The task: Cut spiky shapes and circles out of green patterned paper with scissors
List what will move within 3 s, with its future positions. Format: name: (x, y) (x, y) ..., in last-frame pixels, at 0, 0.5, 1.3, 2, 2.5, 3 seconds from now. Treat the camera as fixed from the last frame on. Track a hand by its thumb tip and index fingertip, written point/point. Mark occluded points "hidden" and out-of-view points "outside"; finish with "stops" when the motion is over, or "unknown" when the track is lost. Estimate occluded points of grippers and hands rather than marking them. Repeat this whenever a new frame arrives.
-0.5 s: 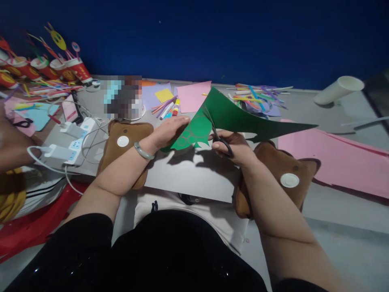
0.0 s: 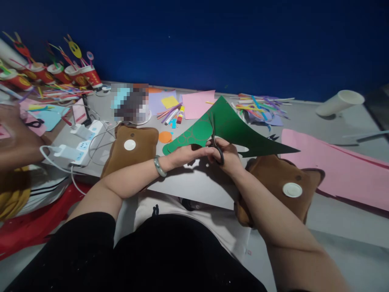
black-handled scissors: (213, 140) (207, 144) (209, 148) (211, 147) stops
green patterned paper: (222, 126) (216, 126) (204, 123) (205, 132) stops
left hand: (211, 148)/(201, 160) (196, 128)/(190, 144) (192, 125)/(189, 139) (201, 136)/(195, 147) (202, 139)/(197, 150) (203, 139)/(198, 151)
right hand: (203, 145)/(209, 146) (196, 151)/(200, 151) (202, 158)/(204, 156) (203, 155)/(202, 153) (201, 157)/(205, 154) (200, 157)/(205, 153)

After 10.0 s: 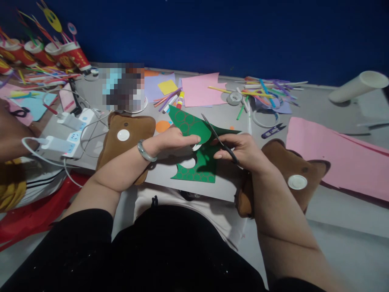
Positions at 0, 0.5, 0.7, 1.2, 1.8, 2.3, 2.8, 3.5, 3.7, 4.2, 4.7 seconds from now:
black-handled scissors: (218, 139) (217, 140) (216, 140) (216, 139) (231, 121) (231, 124) (221, 131) (216, 133) stops
green patterned paper: (194, 127) (194, 127) (193, 127) (193, 126) (198, 129) (213, 124) (202, 111) (204, 114) stops
left hand: (201, 139)/(186, 146) (201, 140)/(181, 148) (198, 142)/(179, 148) (197, 138)/(184, 145) (203, 141)/(195, 141) (211, 126)/(195, 128) (208, 122)/(194, 125) (213, 129)/(203, 138) stops
right hand: (210, 156)/(211, 148) (207, 158)/(210, 149) (208, 157)/(211, 149) (206, 153)/(209, 147) (212, 133)/(219, 129) (209, 135)/(223, 128) (206, 139)/(210, 132) (203, 144)/(208, 139) stops

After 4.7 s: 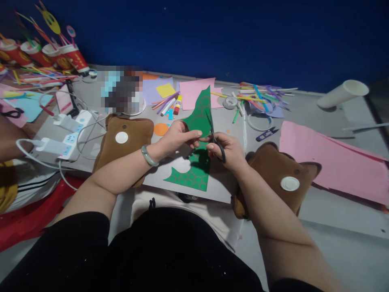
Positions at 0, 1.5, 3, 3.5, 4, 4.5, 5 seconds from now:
left hand: (209, 132)/(198, 139) (214, 139)/(198, 141) (214, 137)/(195, 141) (213, 139)/(189, 142) (211, 139)/(187, 139) (208, 139)/(188, 131) (203, 136)/(191, 128)
right hand: (202, 145)/(204, 144) (203, 156)/(208, 144) (204, 154)/(209, 145) (205, 155)/(209, 146) (207, 155)/(210, 147) stops

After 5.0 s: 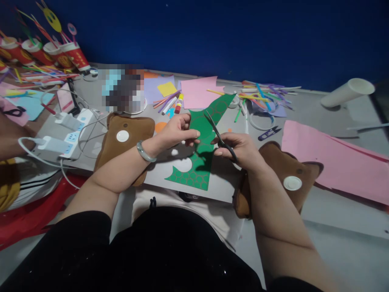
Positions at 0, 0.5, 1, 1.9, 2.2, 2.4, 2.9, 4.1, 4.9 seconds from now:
left hand: (205, 135)/(193, 127) (209, 143)/(190, 131) (203, 141)/(190, 130) (199, 137)/(191, 130) (209, 128)/(194, 129) (212, 130)/(196, 135) (213, 137)/(198, 138) stops

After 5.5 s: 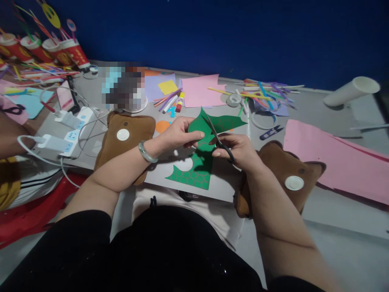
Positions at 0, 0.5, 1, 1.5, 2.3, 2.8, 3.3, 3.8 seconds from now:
left hand: (211, 136)/(195, 137) (211, 133)/(194, 136) (215, 130)/(197, 135) (214, 134)/(198, 137) (213, 134)/(195, 136) (210, 133)/(193, 137) (208, 131)/(192, 136) (214, 125)/(198, 131)

